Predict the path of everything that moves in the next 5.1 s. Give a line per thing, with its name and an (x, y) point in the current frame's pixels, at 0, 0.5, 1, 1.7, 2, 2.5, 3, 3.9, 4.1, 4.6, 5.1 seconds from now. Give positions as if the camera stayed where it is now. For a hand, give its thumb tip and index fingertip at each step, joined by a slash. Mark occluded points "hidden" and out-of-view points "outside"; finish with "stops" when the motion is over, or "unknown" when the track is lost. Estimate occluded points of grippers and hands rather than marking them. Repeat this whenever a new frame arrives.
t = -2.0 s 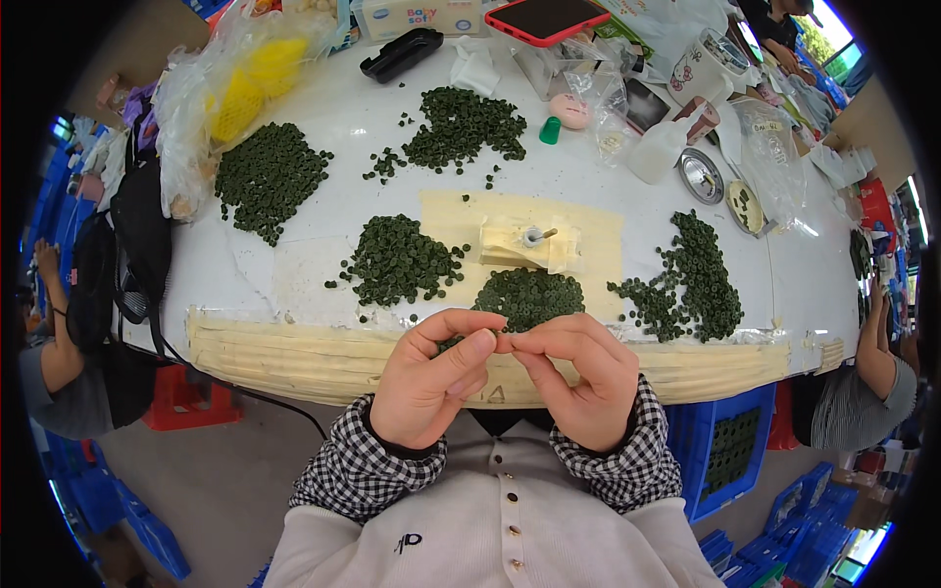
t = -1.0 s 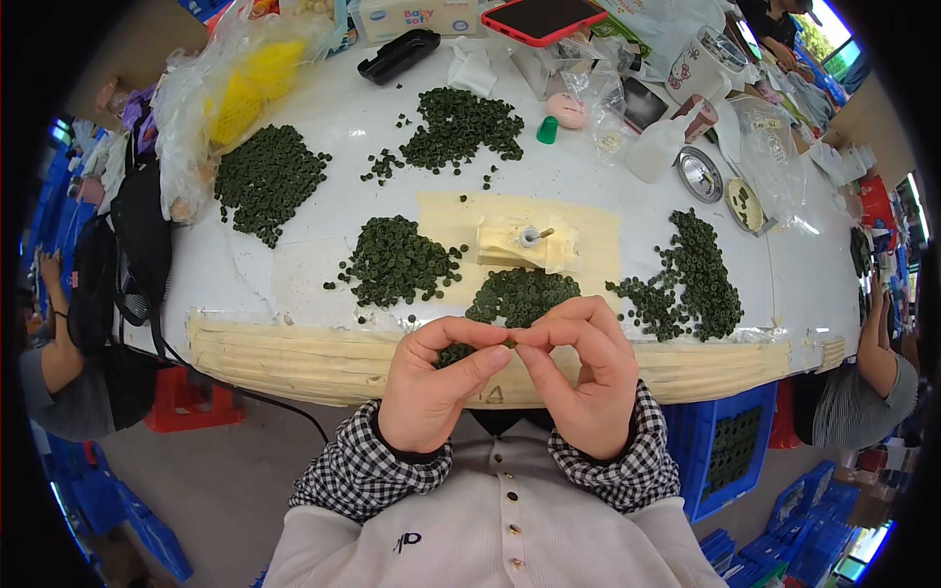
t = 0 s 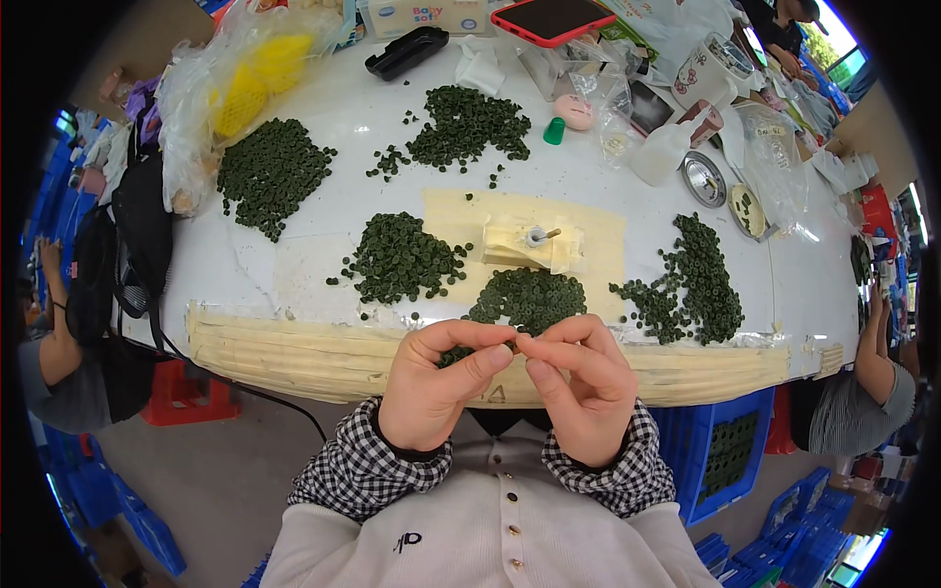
handful of small dark green caps: (456, 356) (463, 364) (466, 374) (458, 370) (456, 366) (392, 327) (382, 332) (456, 367) (462, 369) (462, 372) (456, 384)
small dark green disc: (513, 347) (521, 371) (524, 382) (520, 362) (516, 359) hidden hidden hidden hidden hidden hidden
left hand: (496, 354)/(506, 335) (512, 379)/(516, 353) (513, 380)/(524, 372) (506, 372)/(516, 359) (502, 363)/(510, 352) (379, 278)/(410, 274) (377, 282)/(395, 268) (453, 321)/(500, 331) (468, 314)/(513, 311) (480, 327)/(513, 315) (485, 345)/(511, 324)
right hand: (530, 367)/(524, 341) (530, 379)/(530, 363) (531, 385)/(534, 368) (529, 370)/(535, 353) (527, 367)/(531, 347) (543, 341)/(548, 330) (513, 343)/(520, 333) (555, 332)/(551, 317) (558, 334)/(554, 317) (552, 340)/(553, 323) (553, 345)/(555, 332)

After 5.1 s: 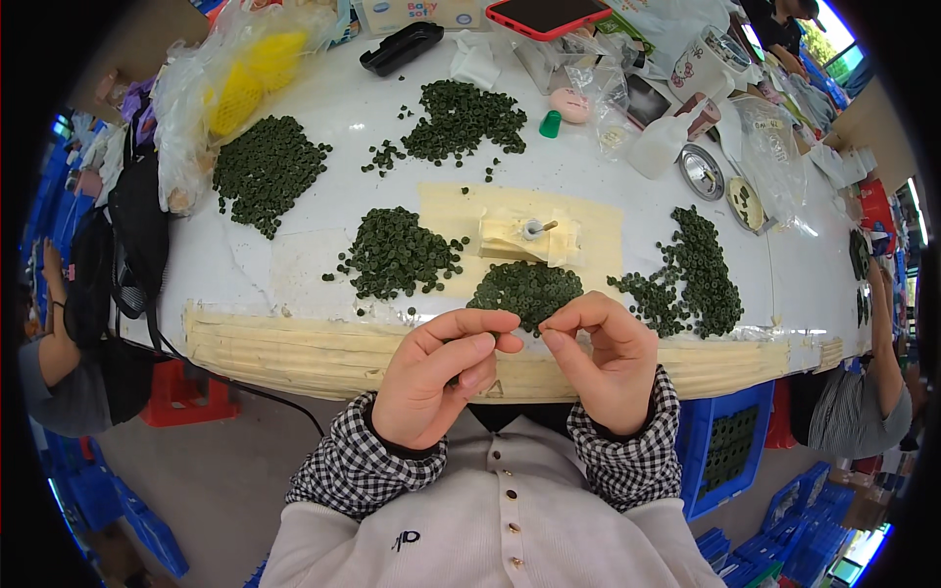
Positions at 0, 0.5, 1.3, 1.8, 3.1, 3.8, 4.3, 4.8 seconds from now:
handful of small dark green caps: (453, 379) (456, 367) (462, 346) (452, 345) (468, 363) (460, 369) (457, 368) (393, 332)
small dark green disc: (541, 329) (540, 333) (538, 338) (531, 338) (527, 381) (526, 366) (519, 362) hidden
left hand: (482, 339)/(508, 317) (486, 324)/(516, 310) (493, 344)/(505, 322) (491, 342)/(502, 317) (511, 378)/(518, 364) (511, 374)/(518, 365) (504, 368)/(510, 362) (390, 288)/(411, 289)
right hand: (551, 339)/(552, 325) (527, 356)/(526, 350) (542, 349)/(551, 338) (540, 348)/(546, 339) (531, 385)/(541, 373) (540, 368)/(541, 357) (532, 366)/(536, 355) (574, 328)/(579, 320)

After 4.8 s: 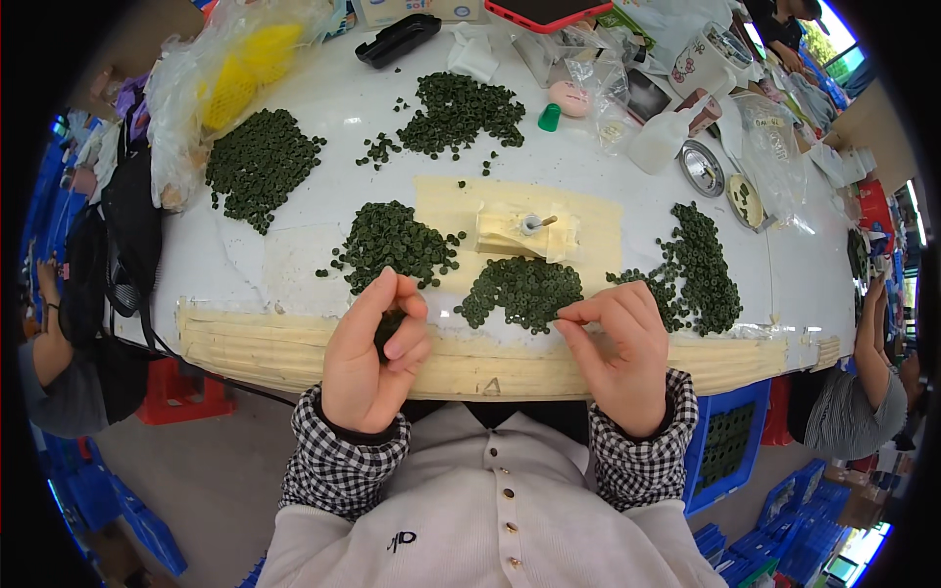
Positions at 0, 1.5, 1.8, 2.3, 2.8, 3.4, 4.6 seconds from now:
handful of small dark green caps: (388, 329) (446, 335) (446, 335) (445, 336) (444, 336) (470, 346) (452, 350)
small dark green disc: hidden (546, 310) (547, 312) (563, 354) (563, 354) (563, 354) (511, 342)
left hand: (385, 284)/(406, 285) (469, 317)/(499, 308) (466, 323)/(492, 318) (468, 331)/(495, 313) (464, 325)/(492, 310) (490, 346)/(508, 331) (490, 351)/(495, 332)
right hand: (572, 325)/(578, 317) (563, 313)/(560, 302) (563, 319)/(559, 306) (612, 338)/(615, 334) (576, 383)/(570, 381) (565, 375)/(569, 370) (520, 351)/(518, 334)

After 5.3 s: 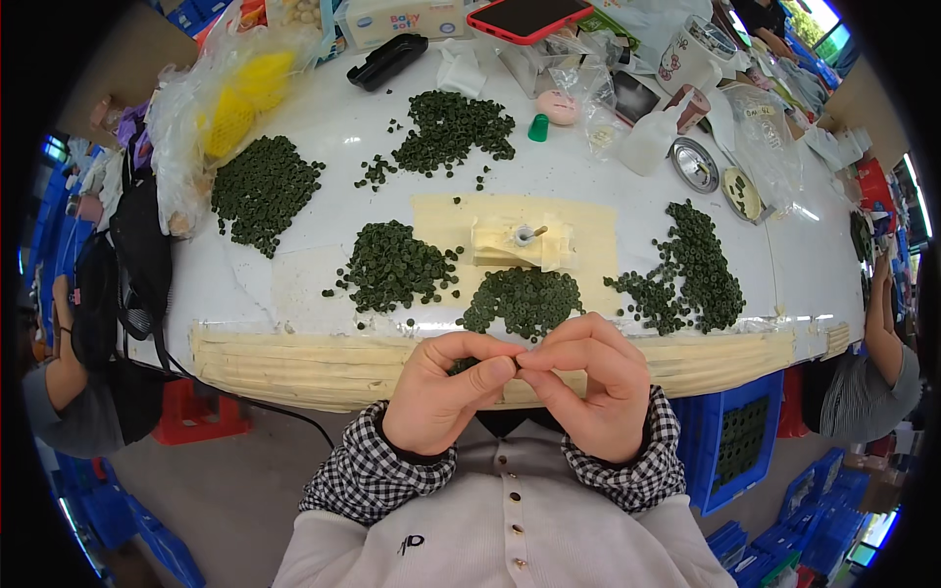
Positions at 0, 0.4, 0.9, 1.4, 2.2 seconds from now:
left hand: (497, 367)/(510, 355) (504, 370)/(513, 372) (509, 376)/(521, 372) (512, 379)/(519, 370) (519, 380)/(522, 372)

